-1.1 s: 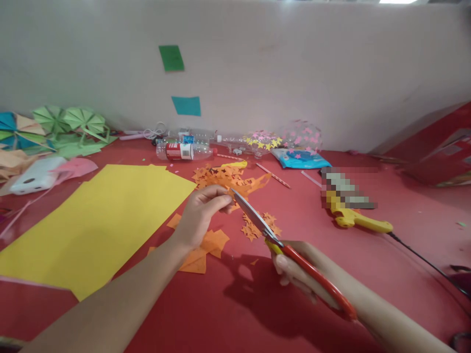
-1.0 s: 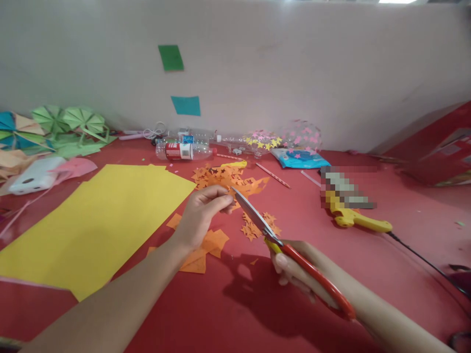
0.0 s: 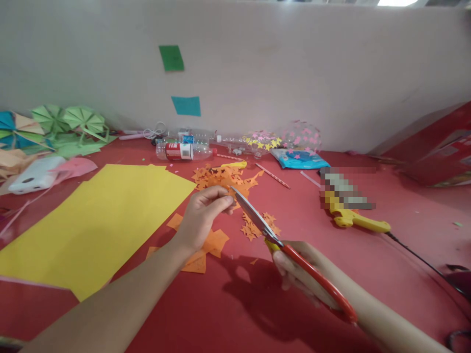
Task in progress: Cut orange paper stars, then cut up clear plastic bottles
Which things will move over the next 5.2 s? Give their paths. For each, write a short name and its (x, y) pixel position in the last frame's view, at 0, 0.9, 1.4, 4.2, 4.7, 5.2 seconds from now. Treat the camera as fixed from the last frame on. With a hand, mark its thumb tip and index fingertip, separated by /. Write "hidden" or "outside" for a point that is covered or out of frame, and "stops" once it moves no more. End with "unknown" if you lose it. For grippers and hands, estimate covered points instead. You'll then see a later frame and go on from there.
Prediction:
red and yellow handled scissors: (280, 244) (298, 219) (301, 216) (302, 209) stops
small orange paper star: (233, 201) (250, 221) hidden hidden hidden hidden
left hand: (231, 198)/(232, 209) (245, 226)/(254, 229) (216, 202)/(225, 197) unknown
right hand: (263, 252)/(286, 272) (278, 225)/(298, 245) (281, 213)/(300, 233) (283, 212)/(288, 225) stops

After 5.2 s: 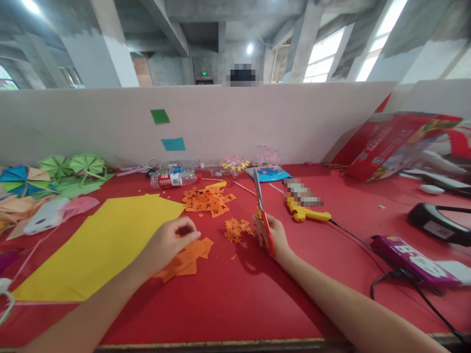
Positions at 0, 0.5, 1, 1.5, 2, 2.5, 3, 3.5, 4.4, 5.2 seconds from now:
red and yellow handled scissors: (263, 213) (262, 213) (258, 215) (256, 216) (255, 223) (239, 231) (257, 222) (250, 233) (254, 243) (253, 243)
orange paper strip with star outlines: (185, 258) (185, 258) (190, 250) (188, 247) (221, 266) (219, 266) (226, 242) (206, 228) (206, 224) (202, 227)
left hand: (195, 235)/(192, 239) (193, 247)/(188, 251) (196, 248)/(191, 246) (193, 246)/(197, 233) (236, 242)/(234, 231) (233, 241)/(228, 229) (235, 229)/(236, 236) (215, 213)/(211, 219) (213, 214)/(214, 222) (211, 212)/(212, 223)
right hand: (250, 216)/(256, 227) (248, 217)/(256, 228) (248, 221)/(256, 231) (248, 222)/(256, 231) (242, 230)/(251, 241) (232, 241)/(241, 242) (242, 228)/(251, 236) (242, 239)/(262, 243) (242, 254)/(262, 255) (241, 248)/(260, 258)

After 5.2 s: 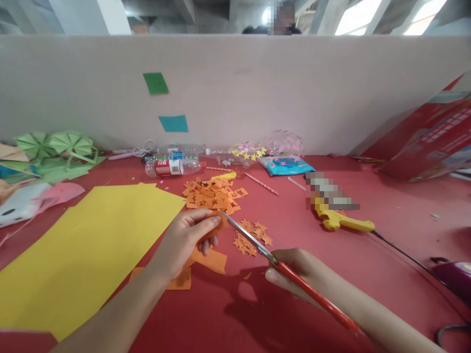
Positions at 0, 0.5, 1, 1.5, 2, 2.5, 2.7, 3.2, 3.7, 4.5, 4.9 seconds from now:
red and yellow handled scissors: (275, 262) (276, 262) (286, 244) (279, 257) (271, 269) stops
orange paper strip with star outlines: (206, 232) (206, 232) (228, 213) (205, 229) (178, 230) (178, 228) (178, 229) (179, 224) (179, 219) (177, 227) (178, 227)
left hand: (220, 217)/(220, 231) (220, 217)/(221, 230) (196, 198)/(199, 196) (243, 246)/(245, 255) (214, 222)/(219, 241) (212, 221)/(216, 238) (213, 222)/(218, 238) (211, 221)/(215, 231) (210, 221)/(212, 237) stops
right hand: (260, 271)/(285, 283) (258, 276)/(285, 284) (275, 247)/(282, 278) (271, 264)/(279, 294) (254, 289)/(282, 294) (258, 291)/(280, 297) (256, 290)/(279, 298) (258, 292)/(278, 304) (260, 289)/(277, 304) (257, 282)/(282, 301) (253, 283)/(280, 301)

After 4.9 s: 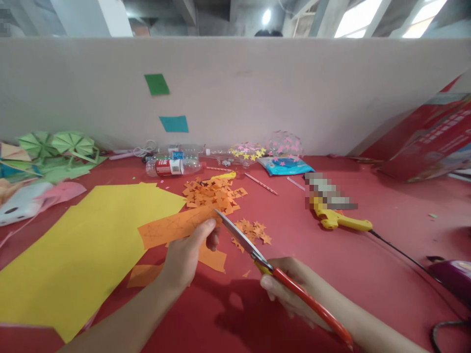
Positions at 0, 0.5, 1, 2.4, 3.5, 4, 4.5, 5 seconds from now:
red and yellow handled scissors: (270, 268) (269, 267) (275, 249) (270, 262) (270, 263) (271, 261) (271, 259) (279, 248)
orange paper strip with star outlines: (179, 226) (180, 226) hidden (212, 239) (210, 242) (209, 242) (209, 239) (216, 250)
right hand: (251, 279)/(277, 298) (252, 275)/(277, 294) (257, 261)/(285, 270) (259, 280)/(280, 293) (251, 275)/(276, 291) (253, 275)/(278, 286) (254, 271)/(279, 285) (257, 262)/(281, 269)

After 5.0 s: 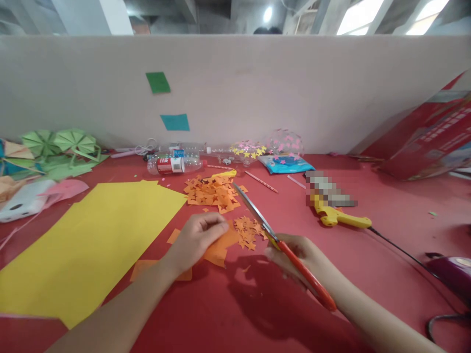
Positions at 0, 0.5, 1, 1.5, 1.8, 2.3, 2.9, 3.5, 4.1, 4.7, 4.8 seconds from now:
red and yellow handled scissors: (279, 243) (278, 246) (285, 230) (279, 238) (266, 257) (268, 255) (272, 249) (268, 256) stops
orange paper strip with star outlines: (217, 245) (240, 261) (237, 231) (226, 206) (195, 184) (192, 181) (183, 181) (197, 183) stops
left hand: (229, 225)/(225, 236) (240, 235)/(242, 244) (256, 247)/(256, 267) (237, 229)/(238, 245) (210, 207)/(212, 221) (208, 206)/(211, 219) (205, 204)/(208, 213) (211, 210)/(214, 221) stops
right hand: (257, 256)/(280, 264) (267, 261)/(273, 263) (262, 244)/(274, 255) (257, 253)/(276, 264) (254, 275)/(279, 280) (255, 271)/(279, 282) (254, 263)/(276, 273) (255, 273)/(279, 282) stops

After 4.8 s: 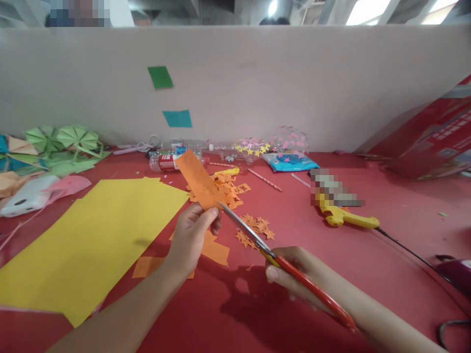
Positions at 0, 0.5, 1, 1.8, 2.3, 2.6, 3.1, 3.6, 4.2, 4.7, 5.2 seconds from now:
red and yellow handled scissors: (274, 256) (274, 257) (273, 255) (271, 257) (258, 249) (252, 242) (260, 224) (254, 236) (256, 239) (254, 239) hidden
orange paper strip with star outlines: (199, 180) (201, 181) (200, 182) (187, 214) (186, 211) (182, 205) (190, 184) (187, 195) (185, 199) (187, 199) (188, 196)
left hand: (215, 210)/(218, 219) (215, 210)/(218, 219) (215, 210)/(218, 218) (219, 213)/(223, 235) (214, 210)/(217, 230) (209, 205)/(211, 222) (217, 187)/(219, 201) (213, 197)/(213, 216) (214, 202)/(214, 221) stops
right hand: (258, 272)/(280, 284) (255, 269)/(279, 284) (255, 271)/(282, 280) (257, 267)/(277, 284) (253, 256)/(265, 280) (242, 244)/(257, 271) (248, 224)/(259, 251) (242, 239)/(254, 259) (248, 243)/(257, 266) (239, 241)/(256, 265) unknown

